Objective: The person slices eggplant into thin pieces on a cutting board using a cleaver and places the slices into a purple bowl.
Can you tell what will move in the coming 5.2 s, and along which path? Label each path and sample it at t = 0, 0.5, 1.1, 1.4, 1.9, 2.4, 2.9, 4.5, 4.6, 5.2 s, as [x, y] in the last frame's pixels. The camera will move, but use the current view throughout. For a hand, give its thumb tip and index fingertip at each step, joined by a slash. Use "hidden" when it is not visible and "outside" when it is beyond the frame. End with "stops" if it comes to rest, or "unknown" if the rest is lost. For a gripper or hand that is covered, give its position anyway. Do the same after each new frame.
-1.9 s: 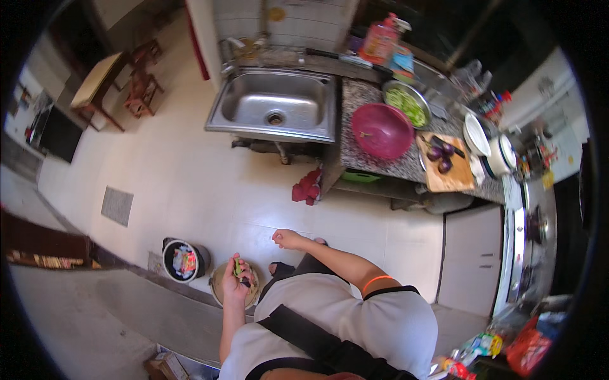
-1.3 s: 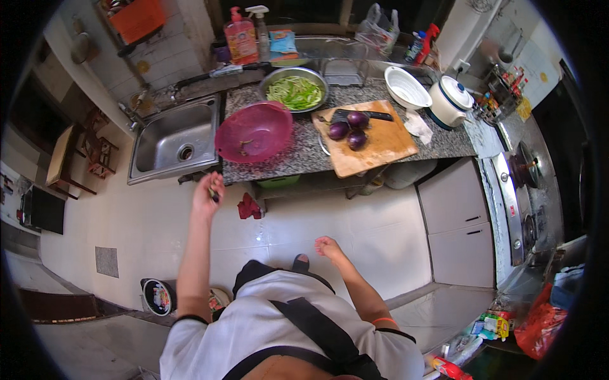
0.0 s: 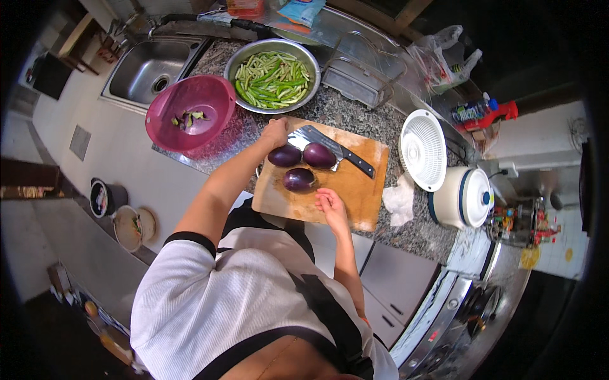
cleaver with black handle: [328, 148] [328, 148] [320, 146] [337, 154] [370, 181] [361, 187] [361, 185] [319, 197] [318, 195] [319, 188]
dark purple eggplant: [299, 180] [299, 180] [299, 180] [299, 180] [299, 180] [299, 180] [295, 184] [288, 192] stops
handful of eggplant trimmings: [282, 128] [278, 127] [199, 122] [204, 121] stops
left hand: [286, 134]/[285, 131] [275, 139]/[277, 125] [204, 130]/[200, 117] [244, 150]/[239, 132] [286, 165]/[283, 142] [287, 153]/[279, 129] [295, 194]/[290, 171] [288, 197]/[289, 189] [284, 199]/[288, 186] [285, 204]/[288, 192]
right hand: [321, 196]/[318, 191] [339, 185]/[336, 180] [359, 172]/[362, 155] [369, 181]/[374, 169] [372, 221]/[373, 214] [357, 215]/[356, 212] [360, 208]/[356, 211] [336, 230]/[337, 221] [334, 228]/[339, 219] [334, 228]/[338, 215]

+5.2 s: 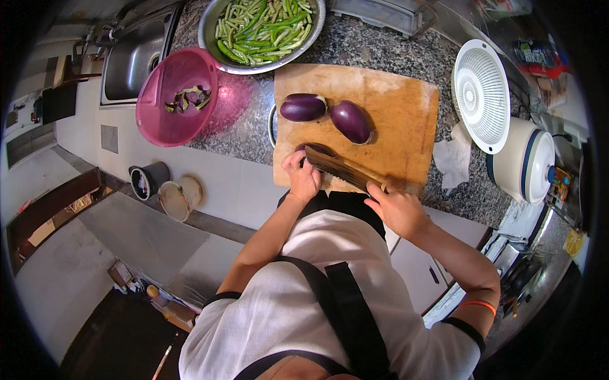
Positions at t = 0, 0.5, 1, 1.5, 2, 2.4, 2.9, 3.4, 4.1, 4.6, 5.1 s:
cleaver with black handle: [341, 170] [334, 163] [320, 149] [339, 171] [326, 163] [314, 148] [337, 176] [330, 170] [312, 143] [338, 177] [323, 167]
bunch of eggplant slices: hidden hidden hidden [322, 133] [322, 133] [322, 133] [322, 133] [322, 133] [330, 137] stops
right hand: [369, 205]/[373, 188] [360, 195]/[366, 183] [349, 175]/[351, 164] [369, 204]/[372, 190] [354, 195]/[357, 180] [342, 172]/[344, 158] [367, 208]/[369, 191] [361, 202]/[362, 185] [341, 170]/[343, 157] [369, 210]/[371, 191] [356, 199]/[356, 181]

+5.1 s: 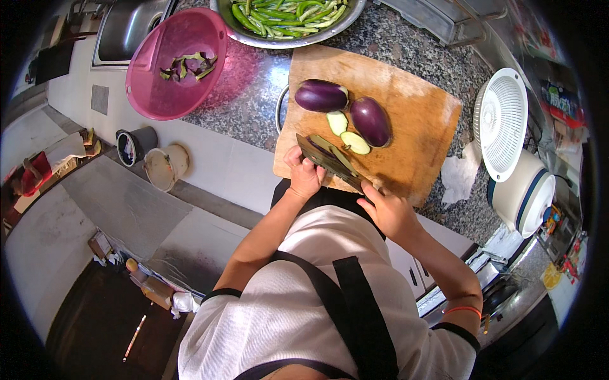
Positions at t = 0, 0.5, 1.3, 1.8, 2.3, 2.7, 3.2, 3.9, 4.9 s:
cleaver with black handle: [331, 164] [313, 140] [342, 177] [330, 166] [319, 154] [326, 131] [343, 180] [327, 165] [328, 143]
left hand: [324, 163]/[316, 151] [325, 163]/[319, 155] [316, 164]/[315, 154] [318, 165]/[317, 157] [320, 165]/[318, 158] [320, 163]/[318, 155] [317, 164]/[316, 154] [319, 165]/[317, 156] [315, 157]/[307, 142]
right hand: [360, 204]/[364, 185] [340, 174]/[345, 161] [369, 219]/[374, 200] [358, 209]/[364, 190] [348, 194]/[353, 180] [347, 169]/[355, 160] [367, 220]/[377, 205] [353, 206]/[360, 192] [353, 188]/[364, 168]

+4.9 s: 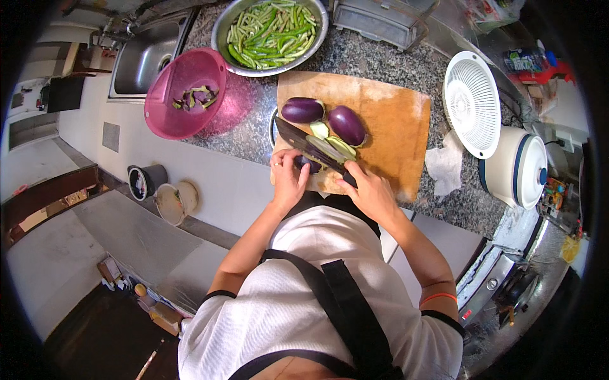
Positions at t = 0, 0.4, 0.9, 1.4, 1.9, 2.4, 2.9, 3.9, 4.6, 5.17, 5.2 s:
cleaver with black handle: [312, 147] [333, 156] [391, 152] [403, 159] [401, 158] [400, 157] [402, 155] [405, 158] [347, 149] [370, 151] [371, 152]
bunch of eggplant slices: [332, 142] [332, 142] [332, 142] [332, 142] [334, 142] [316, 136] [206, 110] [197, 92] stops
single eggplant slice: hidden hidden hidden hidden hidden [322, 154] [326, 175] [302, 123] [201, 96] stops
small eggplant stem piece: hidden hidden hidden hidden hidden hidden hidden hidden [326, 156] [326, 137] [326, 137]
left hand: [306, 167]/[298, 154] [301, 169]/[287, 149] [302, 177]/[287, 152] [289, 158]/[289, 162] [350, 165]/[318, 114] [326, 141]/[312, 117] [196, 96]/[203, 92] [297, 126]/[293, 114] [305, 174]/[296, 158] [327, 152]/[331, 149] [328, 151]/[332, 149]
right hand: [339, 183]/[347, 165] [341, 184]/[353, 157] [392, 177]/[389, 178] [400, 178]/[397, 183] [400, 177]/[395, 183] [401, 176]/[396, 181] [404, 177]/[398, 181] [404, 177]/[400, 184] [374, 190]/[376, 173] [378, 190]/[380, 178] [378, 190]/[381, 179]

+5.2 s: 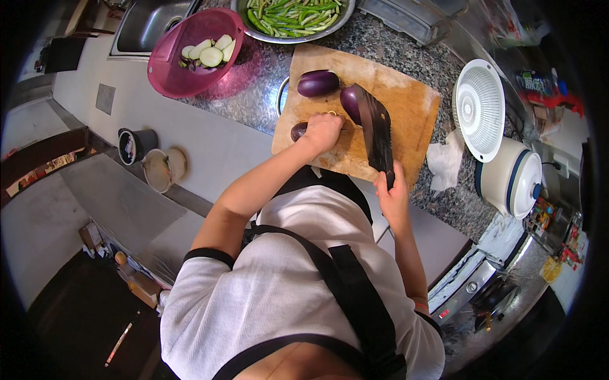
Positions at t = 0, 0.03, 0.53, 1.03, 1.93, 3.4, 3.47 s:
cleaver with black handle: [378, 135] [378, 135] [393, 138] [375, 132] [333, 149] [333, 144] [332, 144]
small eggplant stem piece: [333, 115] [334, 115] [327, 110] [190, 47] hidden hidden hidden
left hand: [333, 130]/[337, 127] [333, 129]/[337, 128] [333, 123]/[334, 118] [186, 47]/[183, 49] [309, 151]/[306, 142] stops
right hand: [380, 174]/[384, 163] [381, 174]/[384, 164] [389, 176]/[391, 168] [377, 172]/[381, 158] [369, 179]/[358, 157] [370, 172]/[361, 152] [370, 170]/[360, 151]

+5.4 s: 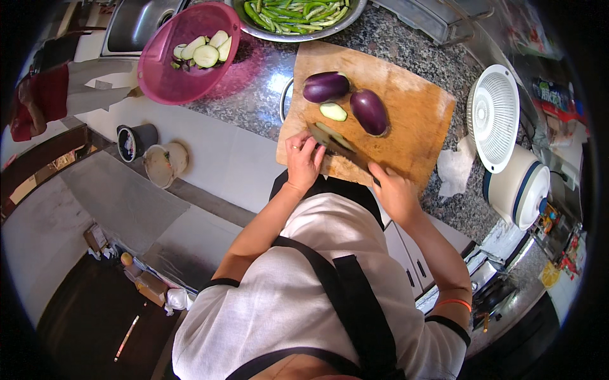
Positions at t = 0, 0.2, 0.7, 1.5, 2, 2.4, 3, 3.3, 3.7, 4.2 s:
cleaver with black handle: [343, 149] [346, 155] [322, 131] [334, 149] [342, 141] [344, 155] [335, 150] [324, 135] [336, 152] [326, 141]
right hand: [373, 181]/[372, 166] [378, 189]/[376, 177] [355, 164]/[351, 149] [368, 182]/[366, 170] [364, 168]/[362, 154] [378, 192]/[378, 180] [369, 184]/[368, 172] [356, 166]/[354, 153] [371, 186]/[370, 174] [358, 172]/[356, 159]

